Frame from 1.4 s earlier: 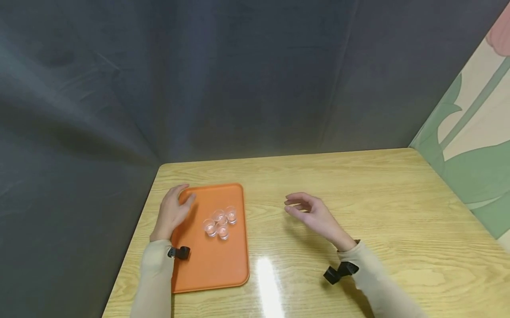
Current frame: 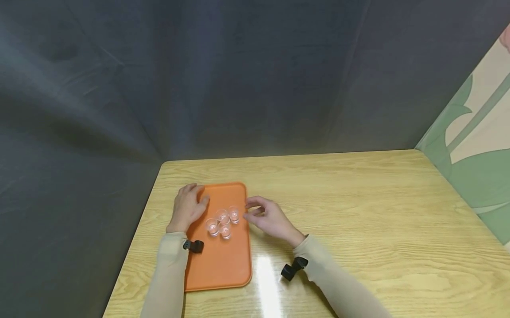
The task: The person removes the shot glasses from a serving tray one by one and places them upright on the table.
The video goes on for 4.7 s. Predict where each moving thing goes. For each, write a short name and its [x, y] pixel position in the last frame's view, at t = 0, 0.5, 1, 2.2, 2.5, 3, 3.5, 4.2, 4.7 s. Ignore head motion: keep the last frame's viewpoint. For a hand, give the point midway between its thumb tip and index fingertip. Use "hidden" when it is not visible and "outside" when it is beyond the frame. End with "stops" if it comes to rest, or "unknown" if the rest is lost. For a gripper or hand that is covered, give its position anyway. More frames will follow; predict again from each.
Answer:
clear shot glass: [234, 215] [235, 214] [235, 214] [245, 209] [250, 208] [266, 207] [287, 200] [321, 197] [340, 193]
right hand: [249, 210] [240, 212] [239, 215] [249, 206] [253, 205] [268, 204] [291, 198] [326, 194] [348, 189]

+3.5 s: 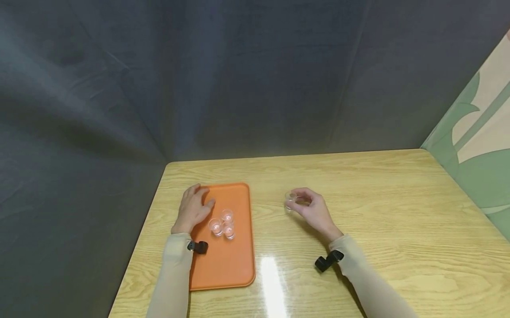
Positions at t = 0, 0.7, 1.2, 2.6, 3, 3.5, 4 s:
clear shot glass: [290, 201] [324, 197] [343, 193] [355, 190] stops
right hand: [294, 199] [329, 194] [351, 189] [360, 176] [335, 182] [310, 193] [285, 202]

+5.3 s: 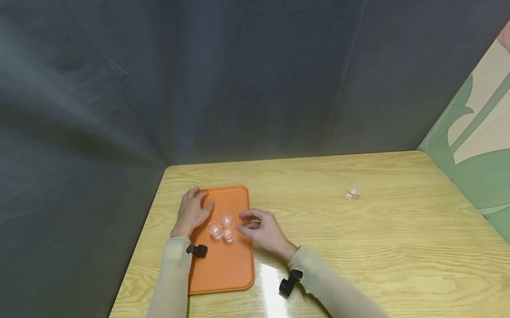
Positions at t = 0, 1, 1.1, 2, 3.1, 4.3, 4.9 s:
clear shot glass: [228, 235] [227, 232] [227, 232] [228, 231] [254, 218] [295, 210] [319, 201]
right hand: [243, 223] [230, 232] [230, 232] [232, 233] [257, 218] [301, 206] [324, 198]

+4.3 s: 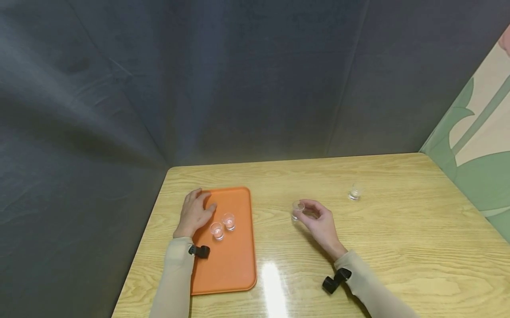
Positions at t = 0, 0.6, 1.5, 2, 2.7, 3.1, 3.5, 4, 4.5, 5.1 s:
clear shot glass: [297, 211] [320, 202] [348, 197] [363, 193] [370, 195] stops
right hand: [303, 207] [326, 199] [356, 191] [370, 187] [379, 190] [377, 190] [378, 190] [385, 186] [365, 189] [337, 198]

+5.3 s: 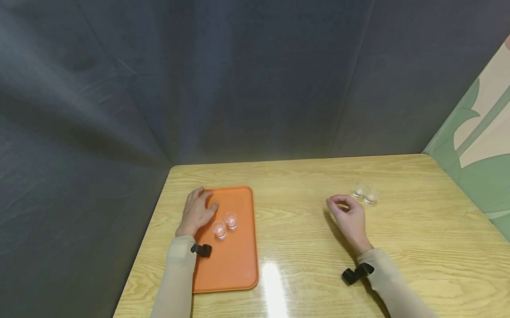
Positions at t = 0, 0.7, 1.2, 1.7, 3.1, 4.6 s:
right hand: [335, 200] [313, 211] [304, 215] [293, 216] [253, 218] [235, 219]

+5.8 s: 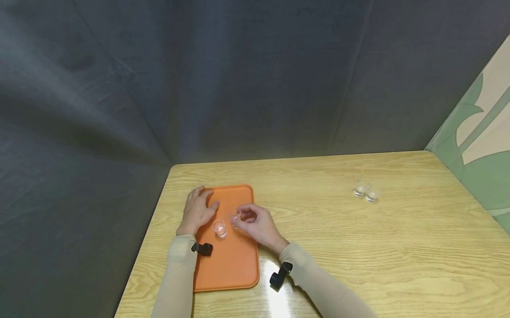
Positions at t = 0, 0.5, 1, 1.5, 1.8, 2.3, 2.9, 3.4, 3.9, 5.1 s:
clear shot glass: [237, 219] [241, 217] [250, 216] [264, 214] [279, 212] [296, 207] [316, 202] [338, 196] [352, 194] [352, 195]
right hand: [240, 216] [245, 212] [254, 211] [269, 209] [283, 207] [302, 202] [322, 199] [347, 193] [360, 191] [362, 187]

